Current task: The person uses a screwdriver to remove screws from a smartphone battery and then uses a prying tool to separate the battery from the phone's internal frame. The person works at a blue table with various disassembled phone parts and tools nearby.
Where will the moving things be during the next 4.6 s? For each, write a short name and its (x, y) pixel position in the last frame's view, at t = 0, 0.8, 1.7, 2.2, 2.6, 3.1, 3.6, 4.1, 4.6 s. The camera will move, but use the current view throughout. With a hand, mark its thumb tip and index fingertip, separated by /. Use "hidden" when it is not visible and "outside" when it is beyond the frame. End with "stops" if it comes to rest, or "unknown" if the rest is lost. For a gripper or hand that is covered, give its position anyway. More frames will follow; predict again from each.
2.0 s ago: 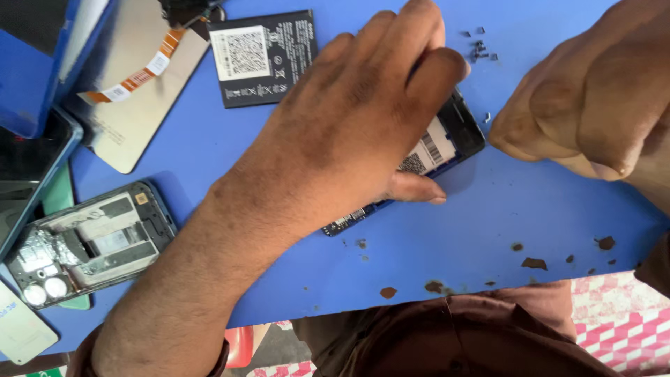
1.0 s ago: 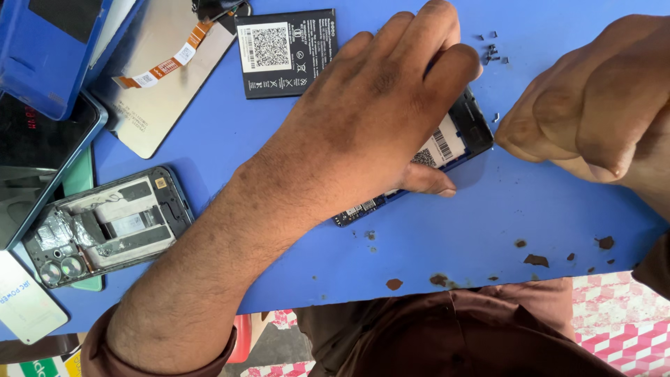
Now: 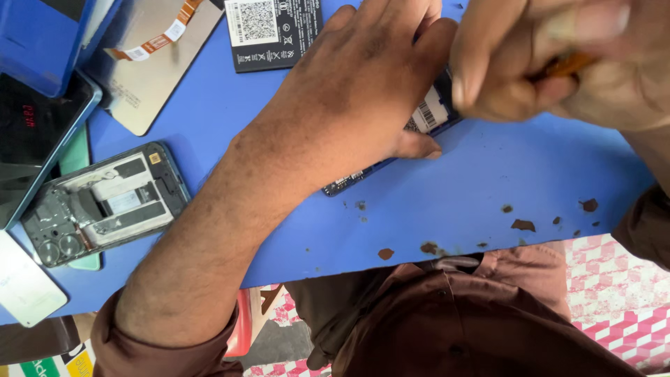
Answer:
opened black smartphone with white barcode label: (389, 126) (377, 127) (389, 123) (383, 118) (516, 185) stops
orange precision screwdriver: (563, 67) hidden outside outside hidden hidden hidden hidden hidden
left hand: (433, 155)/(443, 54) (429, 151)/(452, 47) (420, 157)/(448, 41) (416, 155)/(442, 22) (524, 249)/(510, 155) outside outside unknown
right hand: (591, 55)/(463, 95) (529, 37)/(464, 85) outside outside/(615, 58) unknown

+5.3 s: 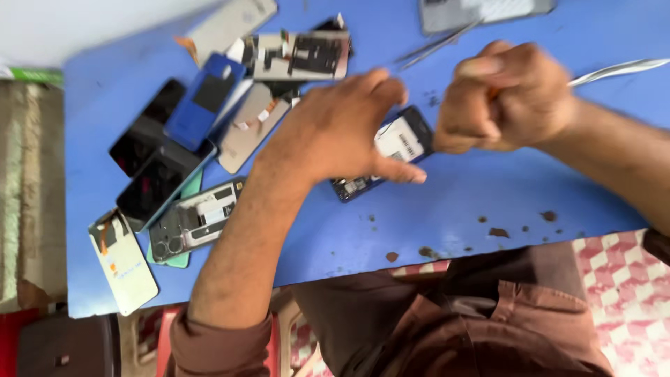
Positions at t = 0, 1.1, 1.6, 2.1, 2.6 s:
opened black smartphone with white barcode label: (379, 154) (370, 146) stops
orange precision screwdriver: (492, 94) (495, 108) (488, 114) (465, 115) (440, 104)
left hand: (408, 191)/(388, 110) (410, 201)/(403, 111) (410, 197)/(398, 112) (410, 193)/(397, 116) (410, 189)/(397, 124)
right hand: (478, 65)/(499, 137) (489, 75)/(494, 150) (479, 81)/(488, 158) (480, 84)/(447, 138) (439, 106)/(429, 125)

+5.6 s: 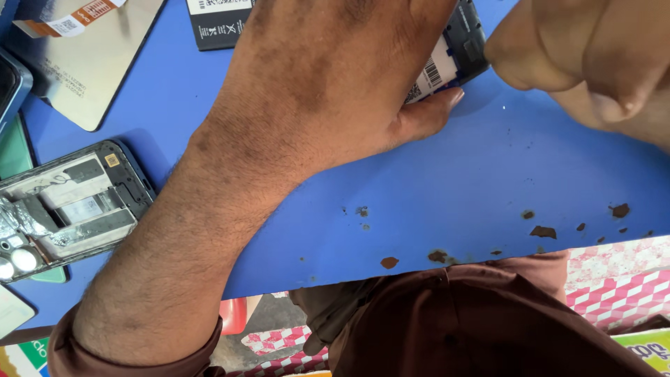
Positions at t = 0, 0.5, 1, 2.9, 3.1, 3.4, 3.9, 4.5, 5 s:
orange precision screwdriver: hidden (498, 62) (501, 62) hidden outside outside (610, 57) (609, 77) (606, 74)
right hand: (618, 21)/(609, 66) outside/(603, 51) (644, 64)/(599, 76) (597, 66)/(595, 61) (600, 76)/(595, 69) (608, 80)/(600, 74) (578, 98)/(577, 60) (579, 107)/(572, 65) (570, 110)/(564, 62)

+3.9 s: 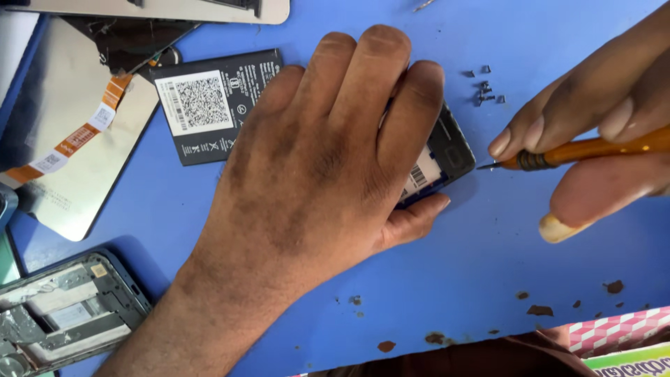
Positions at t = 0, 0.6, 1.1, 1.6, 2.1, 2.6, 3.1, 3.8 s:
orange precision screwdriver: (591, 149) (592, 165) (589, 161) (588, 173) (579, 154) (568, 133) (548, 143) (586, 130)
left hand: (430, 212)/(412, 80) (434, 212)/(413, 82) (432, 201)/(413, 80) (431, 201)/(411, 79) (431, 206)/(409, 82) (431, 205)/(409, 98) (429, 200)/(411, 94) (423, 183)/(412, 81)
right hand: (564, 177)/(559, 156) (565, 185)/(555, 155) (556, 187)/(547, 149) (567, 205)/(560, 149) (574, 201)/(595, 180) (501, 154)/(464, 138) (533, 163)/(540, 148) (556, 154)/(542, 150)

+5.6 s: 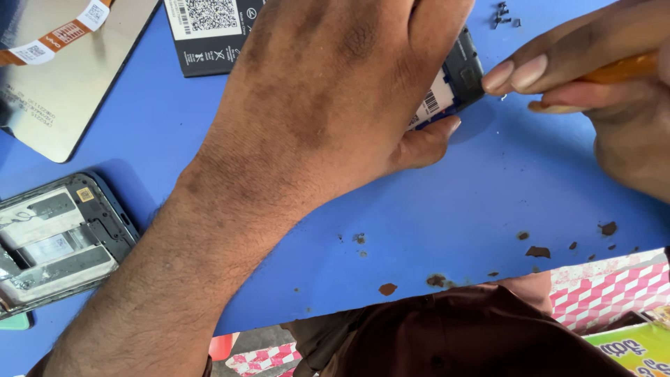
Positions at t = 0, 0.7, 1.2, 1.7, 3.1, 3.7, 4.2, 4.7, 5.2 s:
opened black smartphone with white barcode label: (392, 99) (378, 106) (365, 96) (380, 97) (382, 89) (385, 86) (381, 90) stops
orange precision screwdriver: (612, 71) outside outside (634, 8) outside outside outside outside outside
left hand: (435, 126)/outside (432, 133)/(422, 5) (443, 146)/outside (463, 54)/(357, 27) (419, 69)/(358, 22) (444, 156)/(453, 24) (445, 153)/(457, 1) (450, 157)/(446, 5) (427, 39)/(435, 8)
right hand: (542, 83)/(542, 83) (634, 14)/(599, 35) outside/(637, 11) outside/(597, 21) outside outside outside outside outside

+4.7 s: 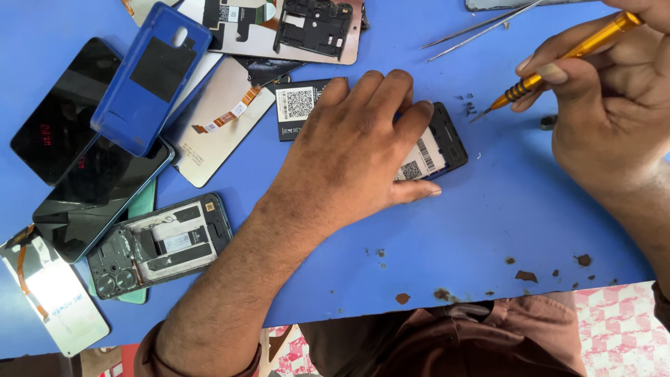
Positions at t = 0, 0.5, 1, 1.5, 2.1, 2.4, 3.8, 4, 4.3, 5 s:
opened black smartphone with white barcode label: (400, 157) (398, 159) (386, 153) (380, 153) (400, 167) (403, 161) (391, 147) (391, 147) (391, 147) (403, 159)
orange precision screwdriver: (557, 68) (569, 70) (567, 76) (567, 68) (557, 53) (564, 41) (564, 18) (558, 35) (539, 66) (582, 64)
left hand: (430, 199)/(415, 109) (408, 125)/(410, 110) (405, 126)/(413, 115) (398, 122)/(402, 124) (416, 138)/(423, 140) (462, 148)/(445, 148) unknown
right hand: (558, 66)/(594, 14) (574, 63)/(612, 7) (574, 71)/(611, 18) (581, 52)/(550, 78) (587, 27)/(556, 70) (635, 23)/(578, 59) outside/(598, 34) (640, 1)/(594, 40) (623, 28)/(579, 62) (573, 62)/(651, 1)

